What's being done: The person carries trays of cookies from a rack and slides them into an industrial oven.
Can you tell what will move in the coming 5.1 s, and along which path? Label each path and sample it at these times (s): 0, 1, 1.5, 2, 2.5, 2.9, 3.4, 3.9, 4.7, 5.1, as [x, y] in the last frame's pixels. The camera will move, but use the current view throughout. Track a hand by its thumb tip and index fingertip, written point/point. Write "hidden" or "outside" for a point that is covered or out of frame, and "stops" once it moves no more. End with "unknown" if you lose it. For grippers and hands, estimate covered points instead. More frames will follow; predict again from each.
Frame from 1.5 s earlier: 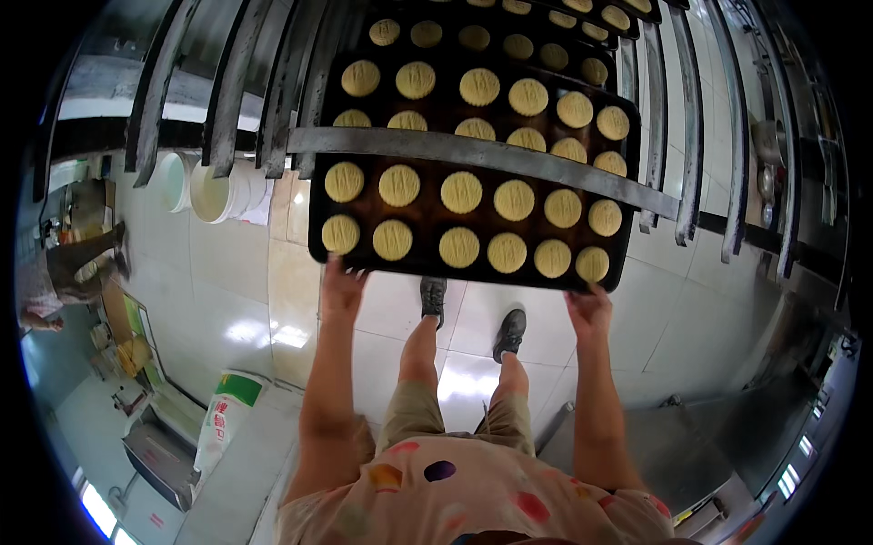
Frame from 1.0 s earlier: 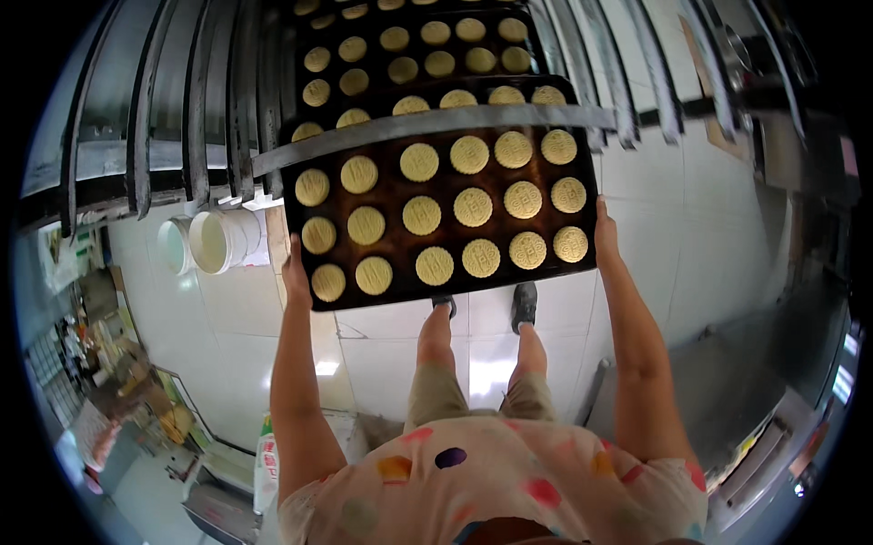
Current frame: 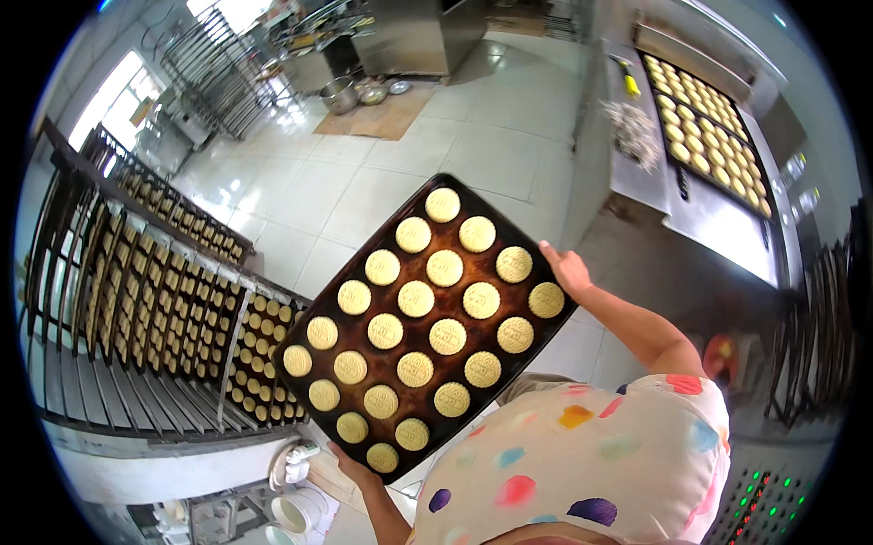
black baking tray of cookies: [416, 334] [724, 291] [722, 274] [716, 248] stops
left hand: [328, 445]/[343, 432] [638, 275]/[621, 282] [645, 245]/[634, 265] [635, 221]/[623, 236] [634, 220]/[621, 230] [636, 218]/[619, 228] [632, 232]/[618, 245] [632, 227]/[622, 246] [634, 225]/[617, 240] [635, 225]/[616, 240]
right hand: [544, 244]/[552, 267] [779, 333]/[765, 347] [772, 324]/[763, 333] [769, 296]/[762, 302] [769, 294]/[762, 300] [768, 292]/[762, 298] [769, 301]/[759, 308] stops

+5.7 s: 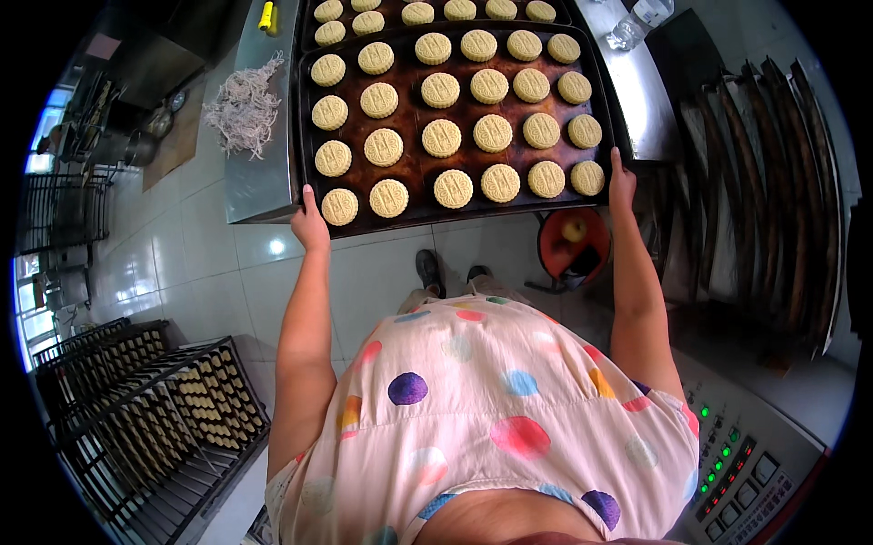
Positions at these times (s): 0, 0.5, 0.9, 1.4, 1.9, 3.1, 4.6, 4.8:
left hand: [307, 187]/[317, 206] [306, 187]/[316, 205] [306, 187]/[314, 204] [306, 188]/[316, 205] [309, 189]/[319, 214] [309, 198]/[325, 208] [296, 209]/[320, 204] [297, 211]/[326, 202]
right hand: [613, 149]/[609, 170] [612, 150]/[609, 169] [612, 149]/[608, 171] [612, 149]/[609, 171] [613, 149]/[607, 174] [618, 158]/[603, 176] [608, 186]/[600, 185] [607, 188]/[599, 184]

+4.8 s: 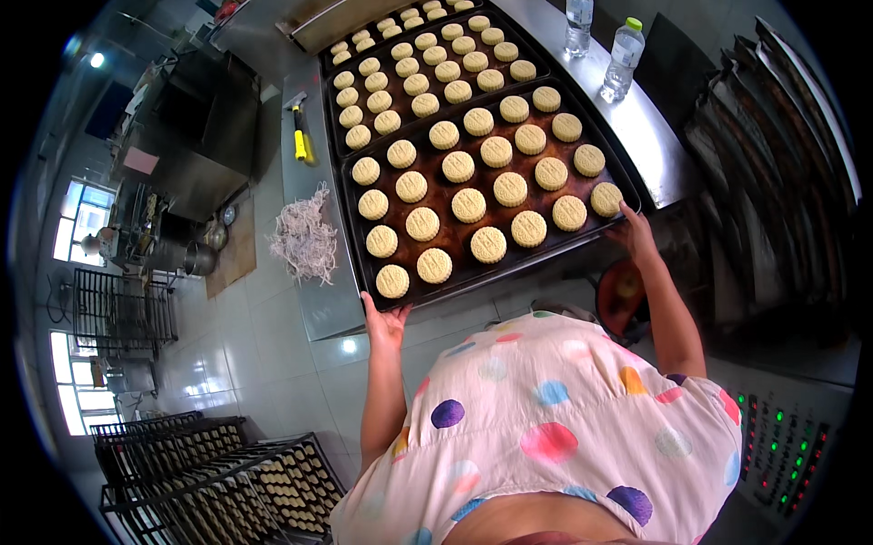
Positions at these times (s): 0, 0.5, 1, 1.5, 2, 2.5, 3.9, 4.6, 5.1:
black baking tray of cookies: [482, 178] [481, 188] [482, 189] [484, 189] [488, 188] [489, 191] [447, 201] stops
left hand: [361, 293]/[386, 284] [367, 294]/[390, 285] [392, 303]/[389, 295] [392, 304]/[392, 297] [391, 301]/[394, 298] [390, 300]/[393, 297] [349, 298]/[353, 310] [347, 299]/[353, 311] unknown
right hand: [622, 202]/[617, 203] [630, 209]/[618, 210] [628, 211]/[616, 215] [611, 216]/[606, 217] [606, 217]/[602, 214] [609, 214]/[602, 214] [621, 210]/[606, 218] [618, 214]/[607, 222] [610, 216]/[605, 223]

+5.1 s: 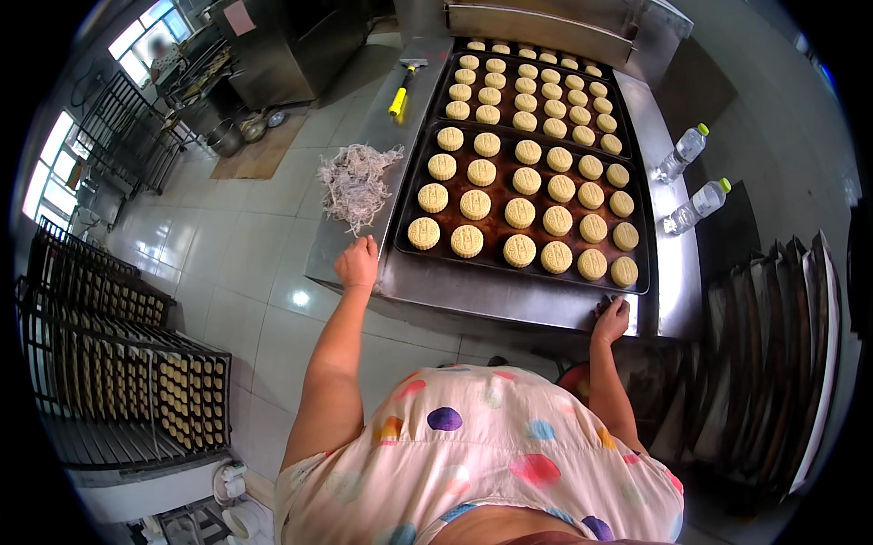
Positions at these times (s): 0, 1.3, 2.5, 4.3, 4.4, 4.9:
right hand: [621, 296]/[612, 300] [618, 296]/[611, 299] [616, 298]/[609, 301] [611, 301]/[604, 304] [589, 302]/[584, 304] [497, 295]/[495, 301]

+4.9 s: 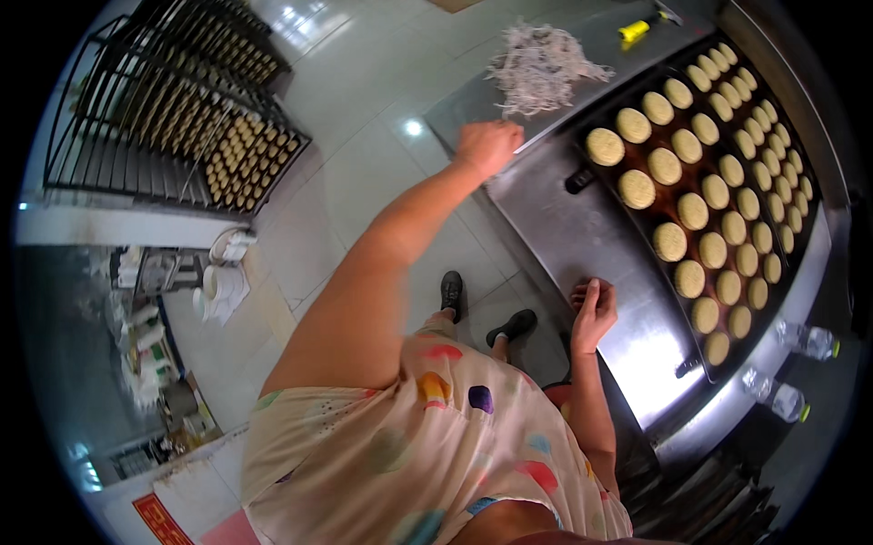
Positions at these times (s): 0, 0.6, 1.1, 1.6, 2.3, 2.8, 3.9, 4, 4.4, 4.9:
black baking tray of cookies: [239, 161] [239, 161] [239, 161] [239, 161] [239, 161] [239, 154] [257, 191] [259, 194] [276, 184] [397, 224]
left hand: [520, 132]/[508, 139] [438, 274]/[434, 270] [294, 273]/[299, 279] [250, 238]/[256, 241] [232, 208]/[235, 208] [234, 199]/[235, 199] [224, 242]/[235, 246] [223, 245]/[236, 252] [225, 208]/[240, 215] [267, 163]/[292, 166]
right hand: [597, 281]/[589, 283] [457, 260]/[454, 266] [332, 204]/[337, 209] [299, 162]/[304, 166] [275, 145]/[279, 147] [278, 132]/[279, 132] [307, 149]/[323, 163] [309, 154]/[326, 172] [346, 187]/[366, 216] [520, 394]/[511, 388]

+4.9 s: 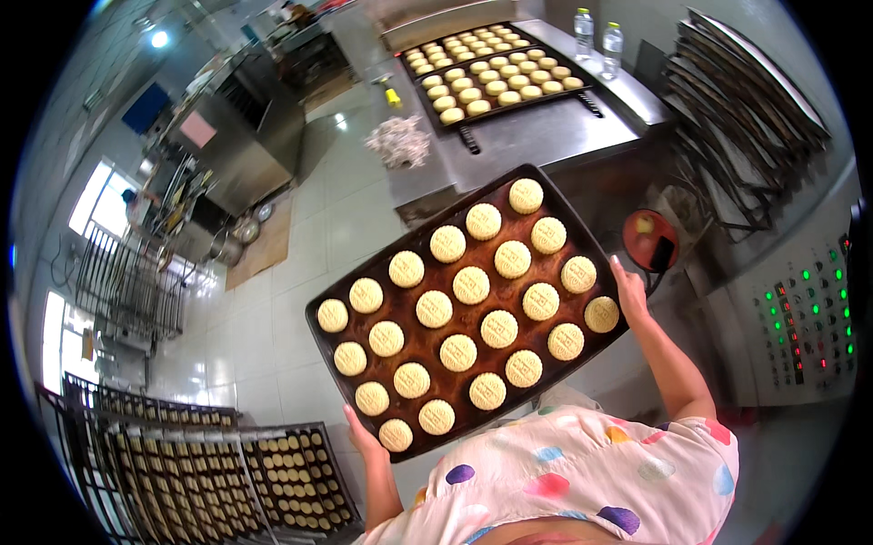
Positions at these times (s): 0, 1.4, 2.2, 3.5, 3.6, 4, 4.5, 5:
black baking tray of cookies: [464, 313] [542, 161] stops
left hand: [344, 408]/[359, 401] [444, 214]/[453, 229] [444, 226]/[444, 240] [448, 218]/[450, 237] stops
right hand: [614, 260]/[615, 283] [638, 152]/[639, 163] [643, 158]/[643, 168] [592, 169]/[587, 156] [569, 179]/[568, 167] [551, 203]/[552, 182] [550, 207]/[549, 189] [594, 173]/[594, 163]

